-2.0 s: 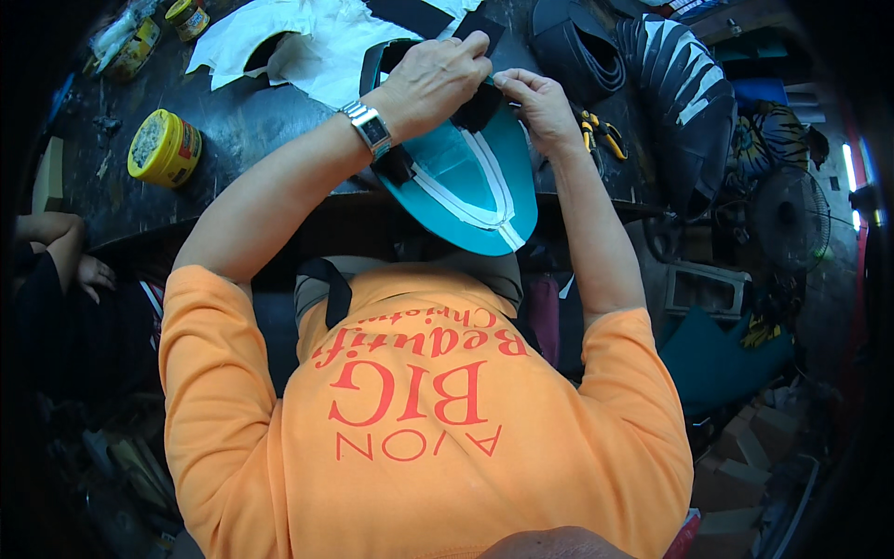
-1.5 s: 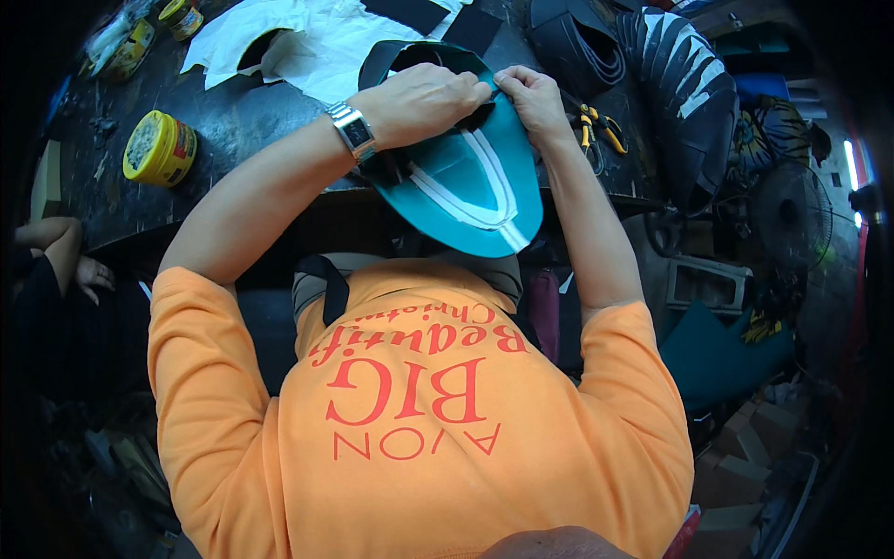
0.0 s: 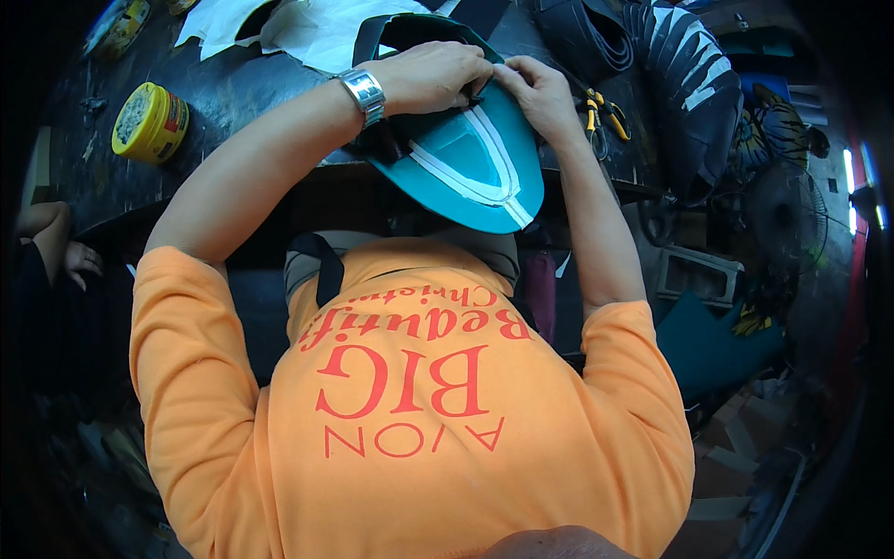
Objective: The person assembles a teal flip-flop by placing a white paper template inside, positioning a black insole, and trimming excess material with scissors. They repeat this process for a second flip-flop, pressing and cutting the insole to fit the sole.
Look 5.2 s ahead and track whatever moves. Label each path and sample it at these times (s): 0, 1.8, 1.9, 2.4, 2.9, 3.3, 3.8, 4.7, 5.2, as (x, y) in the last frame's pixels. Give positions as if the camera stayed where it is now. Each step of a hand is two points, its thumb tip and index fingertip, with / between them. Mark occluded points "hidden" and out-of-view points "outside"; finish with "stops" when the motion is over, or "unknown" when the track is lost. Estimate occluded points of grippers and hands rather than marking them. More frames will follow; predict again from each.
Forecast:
yellow-handled scissors: (598, 106) (539, 162) (540, 163) (532, 170) (530, 173) (641, 166) (632, 145) stops
left hand: (464, 96)/(469, 88) (480, 83)/(479, 85) (481, 83)/(480, 85) (482, 79)/(481, 82) (485, 81)/(484, 81) (483, 91)/(486, 86) (389, 21)/(392, 11) (368, 48)/(329, 15) (362, 54)/(338, 13)
right hand: (497, 69)/(498, 70) (557, 210)/(571, 169) (556, 209)/(570, 168) (547, 209)/(555, 170) (542, 212)/(548, 177) (632, 190)/(644, 179) (622, 122)/(629, 113) outside (692, 4)/outside

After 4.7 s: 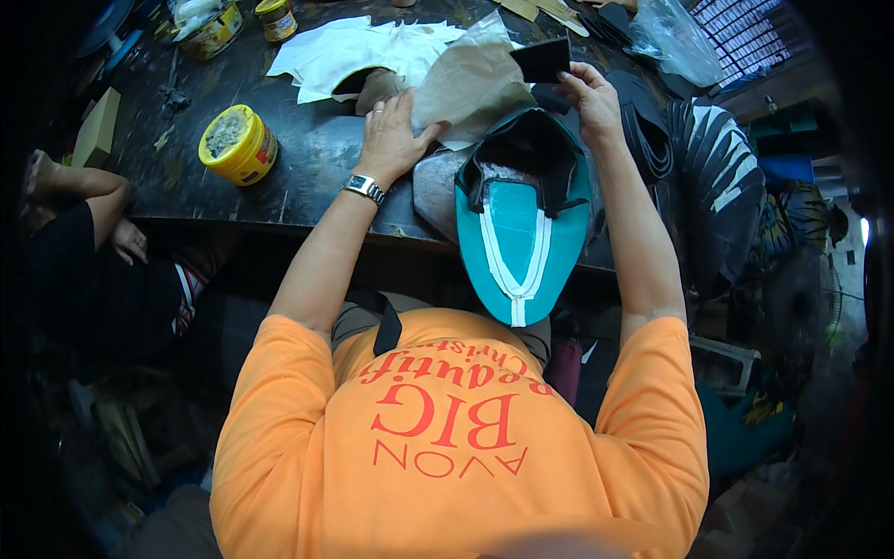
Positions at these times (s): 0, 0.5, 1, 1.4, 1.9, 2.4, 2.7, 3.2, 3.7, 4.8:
teal and black shoe upper: (521, 217) (521, 217) (521, 217) (521, 217) (521, 217) (521, 217) (521, 217) (521, 217) (511, 165) (511, 167)
white fabric piece with black panel: (478, 81) (671, 104) (531, 270) (511, 273) (506, 291) (514, 253) (512, 248) (517, 245) (508, 247) (507, 249)
left hand: (442, 129)/(411, 89) (436, 133)/(420, 89) (494, 254)/(498, 225) (460, 235)/(464, 221) (453, 265)/(449, 254) (486, 233)/(482, 218) (475, 222)/(474, 211) (482, 217)/(478, 209) (471, 213)/(459, 206) (472, 209)/(456, 205)
right hand: (555, 72)/(556, 67) (722, 114)/(721, 97) (567, 216)/(559, 191) (558, 250)/(554, 203) (558, 274)/(558, 267) (545, 226)/(552, 219) (552, 215)/(556, 211) stops

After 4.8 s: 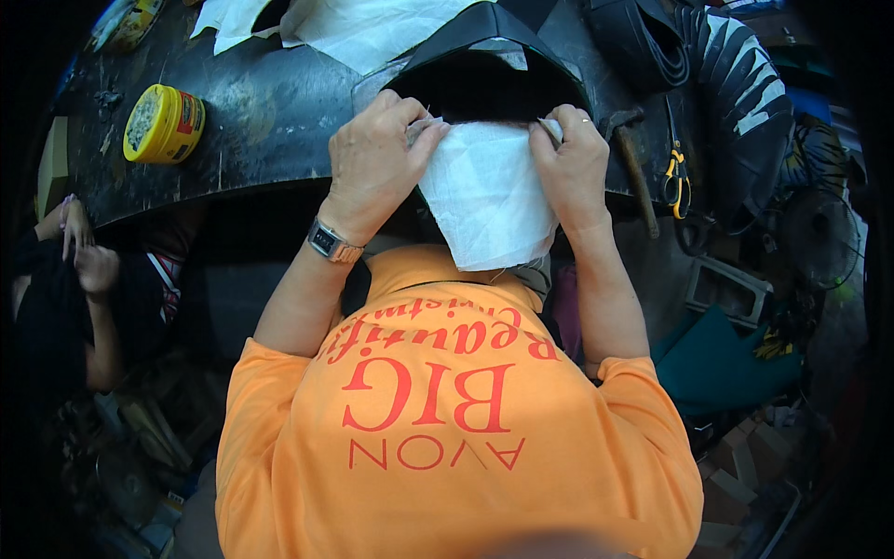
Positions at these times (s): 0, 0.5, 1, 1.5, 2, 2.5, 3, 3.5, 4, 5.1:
teal and black shoe upper: (486, 73) (485, 72) (488, 73) (503, 74) (498, 62) (423, 58) (320, 141) (477, 93) (484, 104) (486, 104)
white fabric piece with black panel: (487, 175) (486, 174) (487, 172) (494, 174) (518, 180) (482, 193) (226, 245) (494, 211) (489, 226) (483, 236)
left hand: (440, 128)/(421, 126) (442, 125)/(421, 124) (441, 125)/(420, 123) (440, 127)/(458, 94) (487, 138)/(500, 116) (487, 123)/(484, 73) (282, 171)/(329, 110) (520, 206)/(519, 120) (502, 212)/(514, 148) (508, 214)/(528, 153)
right hand: (541, 125)/(549, 125) (542, 126)/(551, 125) (537, 123)/(553, 120) (536, 122)/(565, 99) (566, 119)/(611, 94) (504, 171)/(506, 100) (369, 248)/(314, 181) (605, 130)/(589, 109) (585, 158)/(560, 145) (556, 147)/(554, 116)

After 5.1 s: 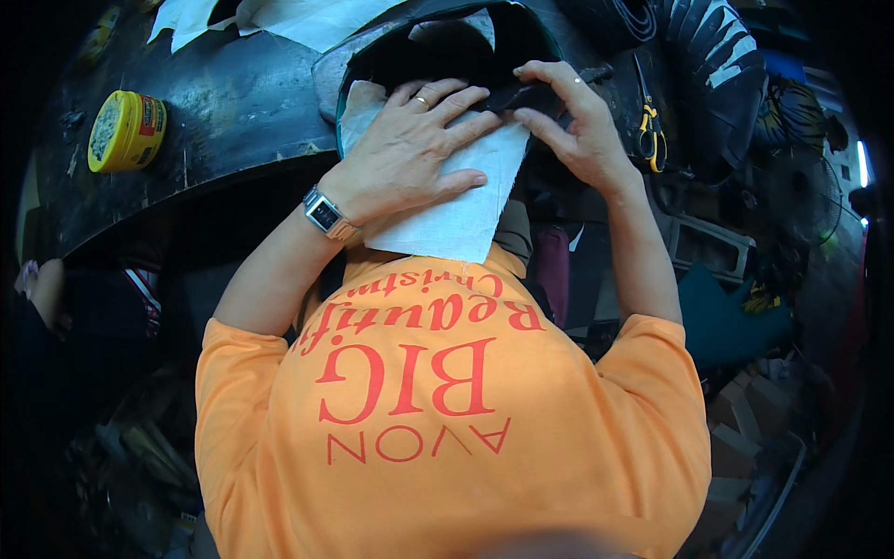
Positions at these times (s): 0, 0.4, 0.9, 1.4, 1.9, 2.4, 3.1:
teal and black shoe upper: (450, 67) (452, 71) (450, 68) (508, 44) (507, 48) (498, 48) (489, 46)
white fabric piece with black panel: (458, 203) (455, 206) (454, 206) (533, 127) (568, 110) (568, 112) (553, 118)
left hand: (482, 177)/(497, 115) (487, 180)/(498, 108) (499, 180)/(505, 113) (448, 116)/(451, 74) (447, 114)/(447, 81) (436, 102)/(438, 87) (432, 76)/(426, 66)
right hand: (526, 106)/(521, 76) (532, 132)/(521, 118) (557, 104)/(582, 64) (555, 65)/(571, 1) (469, 123)/(485, 85) (482, 111)/(490, 91) (427, 180)/(403, 136)

